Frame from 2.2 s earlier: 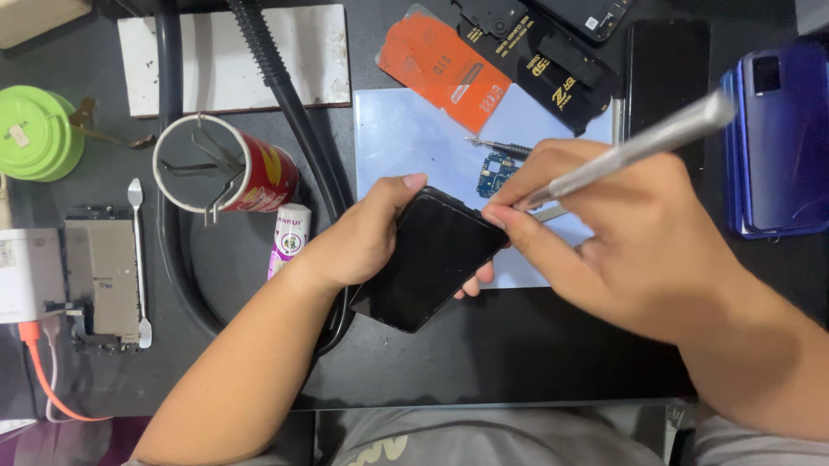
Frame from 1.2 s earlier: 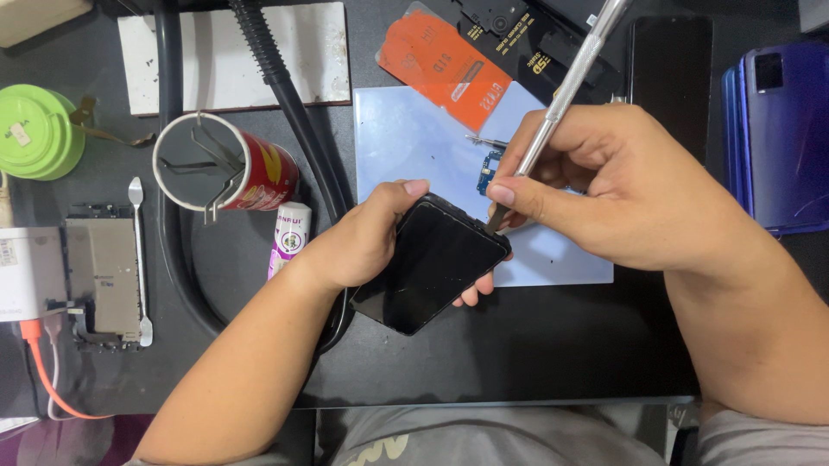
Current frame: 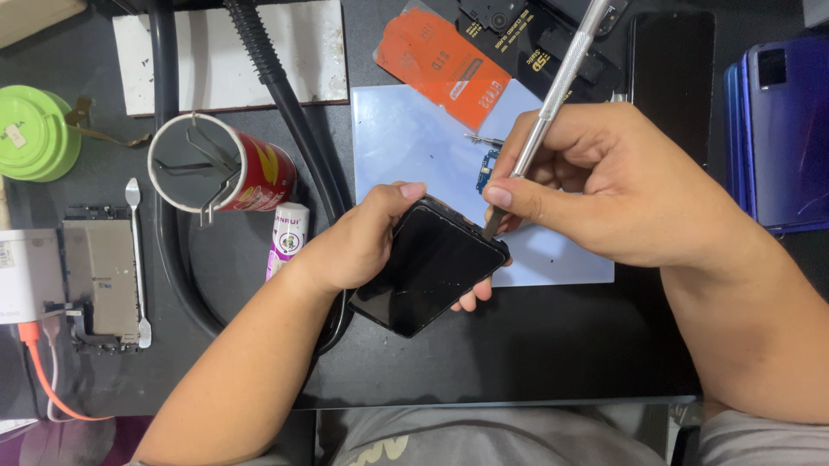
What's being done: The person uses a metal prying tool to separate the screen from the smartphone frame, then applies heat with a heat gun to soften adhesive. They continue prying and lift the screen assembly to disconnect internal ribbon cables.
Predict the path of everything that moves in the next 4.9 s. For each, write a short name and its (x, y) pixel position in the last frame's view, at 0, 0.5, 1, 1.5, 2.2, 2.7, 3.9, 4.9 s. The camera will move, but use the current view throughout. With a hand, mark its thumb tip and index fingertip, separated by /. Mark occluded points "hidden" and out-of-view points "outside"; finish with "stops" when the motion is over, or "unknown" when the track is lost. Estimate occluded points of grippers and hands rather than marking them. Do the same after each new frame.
black smartphone: (427, 267) (423, 250) (427, 256) (429, 263) (426, 267) (427, 267) (420, 244) (425, 257)
silver metal prying knife: (553, 104) (573, 178) (579, 97) (568, 103) (557, 109) (553, 110) (639, 124) (570, 101)
left hand: (418, 185)/(485, 258) (410, 168)/(480, 220) (414, 173)/(483, 237) (415, 179)/(488, 250) (414, 181)/(486, 255) (415, 182)/(487, 261) (393, 152)/(481, 210) (406, 167)/(483, 237)
right hand: (500, 196)/(498, 196) (486, 211)/(499, 202) (499, 195)/(498, 187) (504, 199)/(500, 204) (498, 202)/(496, 209) (496, 201)/(497, 209) (496, 193)/(500, 178) (496, 213)/(500, 193)

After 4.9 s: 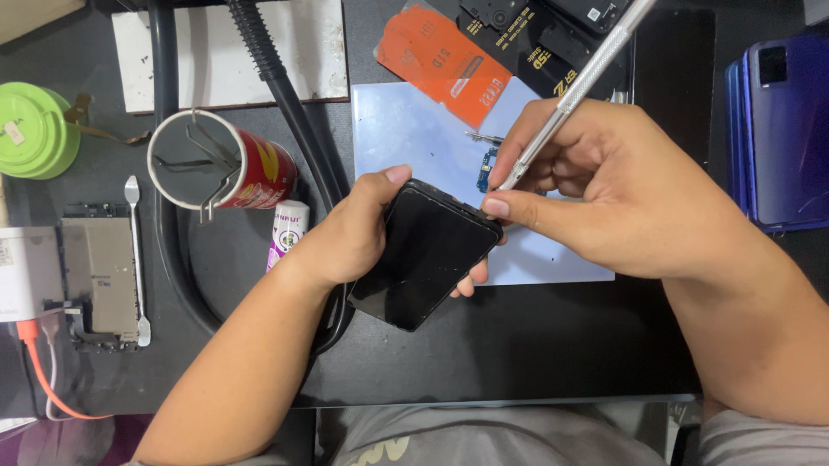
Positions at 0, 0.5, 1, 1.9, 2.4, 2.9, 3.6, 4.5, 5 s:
black smartphone: (425, 256) (425, 258) (425, 258) (423, 240) (417, 250) (415, 256) (435, 272) (489, 240) (499, 233)
silver metal prying knife: (570, 100) (566, 103) (556, 95) (538, 80) (546, 89) (547, 95) (667, 175) (658, 214) (664, 218)
metal tweezers: (538, 217) (538, 217) (538, 217) (538, 217) (538, 217) (507, 263) (657, 350) (672, 386) (637, 459)
left hand: (406, 166)/(484, 237) (406, 169)/(483, 240) (407, 169)/(484, 242) (393, 130)/(489, 178) (410, 125)/(491, 186) (409, 121)/(488, 185) (502, 166)/(514, 174) (502, 275)/(502, 159) (493, 255)/(531, 156)

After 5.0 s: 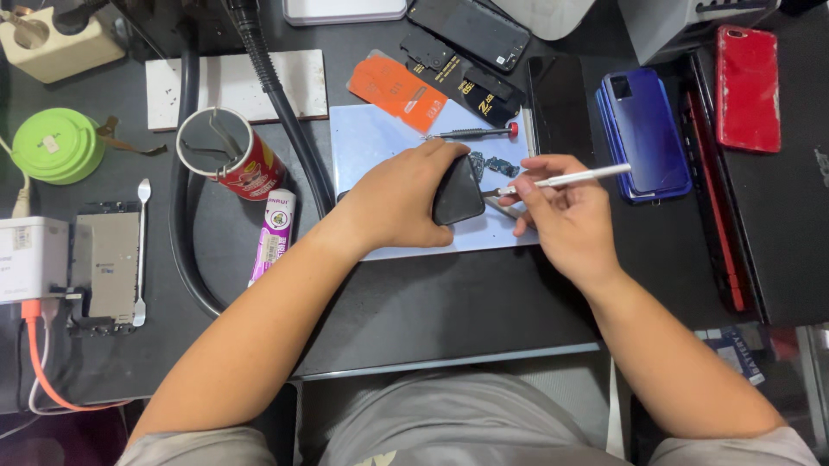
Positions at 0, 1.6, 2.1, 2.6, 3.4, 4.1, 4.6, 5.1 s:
black smartphone: (447, 197) (389, 218) stops
silver metal prying knife: (560, 181) (535, 188) (535, 188) (535, 188) (535, 188) (535, 188) (535, 188) (513, 203)
black heat gun with hose: (246, 19) hidden (248, 17) (247, 15) (246, 7) (270, 148) (370, 225) (363, 227)
right hand: (523, 184)/(525, 168) (570, 165)/(607, 122) (611, 159)/(659, 140) (495, 44)/(471, 15) outside/(241, 28) (477, 247)/(488, 221) (538, 209)/(533, 183) (539, 205)/(537, 192)

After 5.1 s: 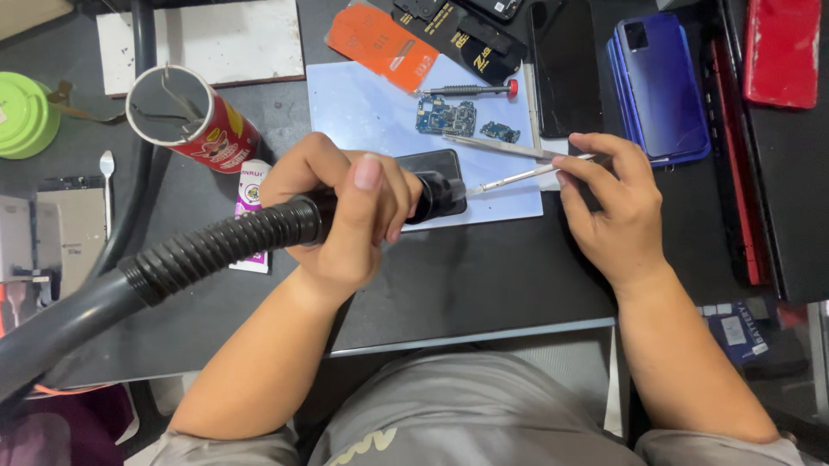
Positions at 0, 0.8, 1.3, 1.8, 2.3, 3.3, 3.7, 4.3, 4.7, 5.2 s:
black smartphone: (427, 168) (427, 168) (427, 168) (427, 168) (427, 168) (427, 168) (427, 168) (427, 168) (427, 168) (373, 165)
silver metal prying knife: (534, 173) (532, 174) (530, 173) (531, 176) (523, 182) (526, 178) (527, 183) (527, 179) (538, 168) (525, 137)
black heat gun with hose: (369, 205) (381, 203) (374, 192) (359, 153) (362, 161) (365, 160) (354, 153) (310, 172) (203, 160) (133, 190)
left hand: (369, 162)/(352, 199) (388, 144)/(372, 200) (386, 135)/(372, 191) (366, 83)/(351, 154) (380, 95)/(360, 159) (348, 88)/(342, 148) (366, 85)/(352, 149) (307, 107)/(301, 170) (65, 149)/(130, 183) outside/(93, 255)
right hand: (562, 174)/(560, 161) (566, 173)/(563, 161) (565, 176)/(560, 163) (564, 177)/(561, 163) (546, 184)/(544, 170) (546, 180)/(544, 167) (542, 183)/(540, 171) (535, 189)/(538, 159) (450, 259)/(421, 228) (407, 208)/(385, 182)

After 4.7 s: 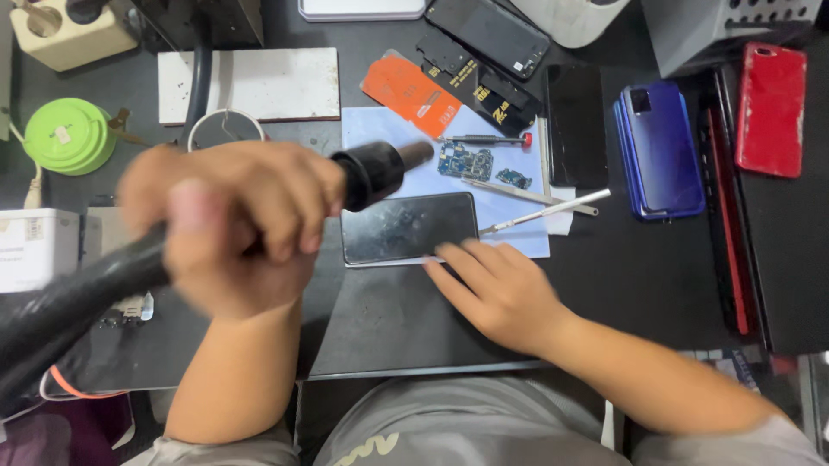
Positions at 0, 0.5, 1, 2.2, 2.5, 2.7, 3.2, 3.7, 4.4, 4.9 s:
black smartphone: (409, 230) (402, 203) (441, 184) stops
silver metal prying knife: (547, 212) (534, 184) (525, 173) (525, 186) (525, 187) (523, 189) (521, 191) (520, 191) (519, 193) (524, 200)
black heat gun with hose: (291, 201) (254, 226) (331, 201) (396, 196) (406, 196) (403, 184) (407, 200) (408, 204) (409, 215) (401, 207)
left hand: (201, 191)/(228, 216) (159, 260)/(204, 276) (309, 169)/(315, 203) (413, 148)/(393, 194) (417, 150)/(396, 198) (417, 141)/(397, 194) (425, 153)/(398, 204) (429, 161)/(400, 207) (427, 168)/(401, 211) (421, 167)/(397, 216)
right hand: (464, 290)/(439, 261) (424, 242)/(405, 217) (548, 168)/(564, 140) (545, 189)/(544, 176) (543, 189)/(543, 176) (541, 191)/(541, 180) (541, 191)/(540, 180) (539, 192)/(539, 182) (538, 193)/(538, 184) (541, 202)/(541, 191)

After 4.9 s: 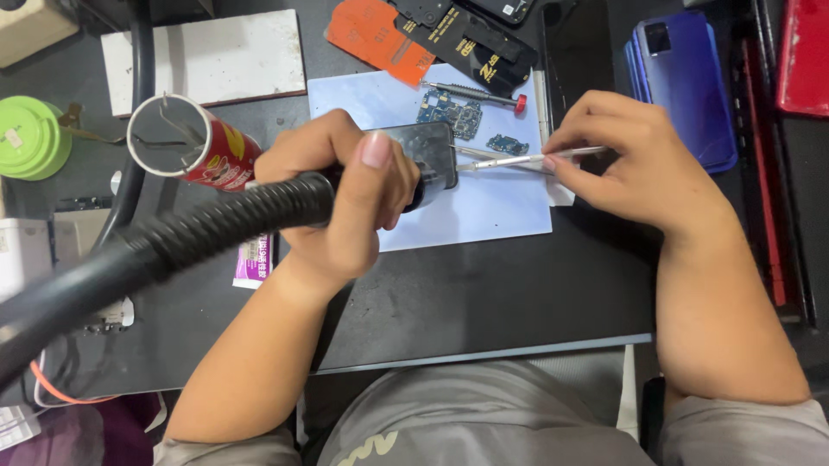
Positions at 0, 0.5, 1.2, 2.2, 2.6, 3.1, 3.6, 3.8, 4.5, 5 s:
silver metal prying knife: (531, 158) (524, 167) (524, 167) (524, 169) (524, 167) (521, 171) (517, 176) stops
black heat gun with hose: (363, 192) (367, 188) (354, 184) (366, 178) (326, 186) (361, 197) (347, 185) (341, 186) (359, 182) (353, 188)
left hand: (380, 142)/(362, 201) (385, 135)/(367, 194) (367, 131)/(355, 184) (378, 129)/(364, 185) (316, 132)/(316, 182) (370, 147)/(357, 200) (355, 133)/(346, 184) (343, 131)/(333, 178) (371, 131)/(353, 187) (366, 137)/(352, 190)
right hand: (550, 160)/(550, 147) (543, 175)/(539, 160) (543, 172)/(537, 158) (539, 172)/(535, 157) (540, 170)/(536, 156) (535, 179)/(531, 164) (531, 183)/(530, 173) stops

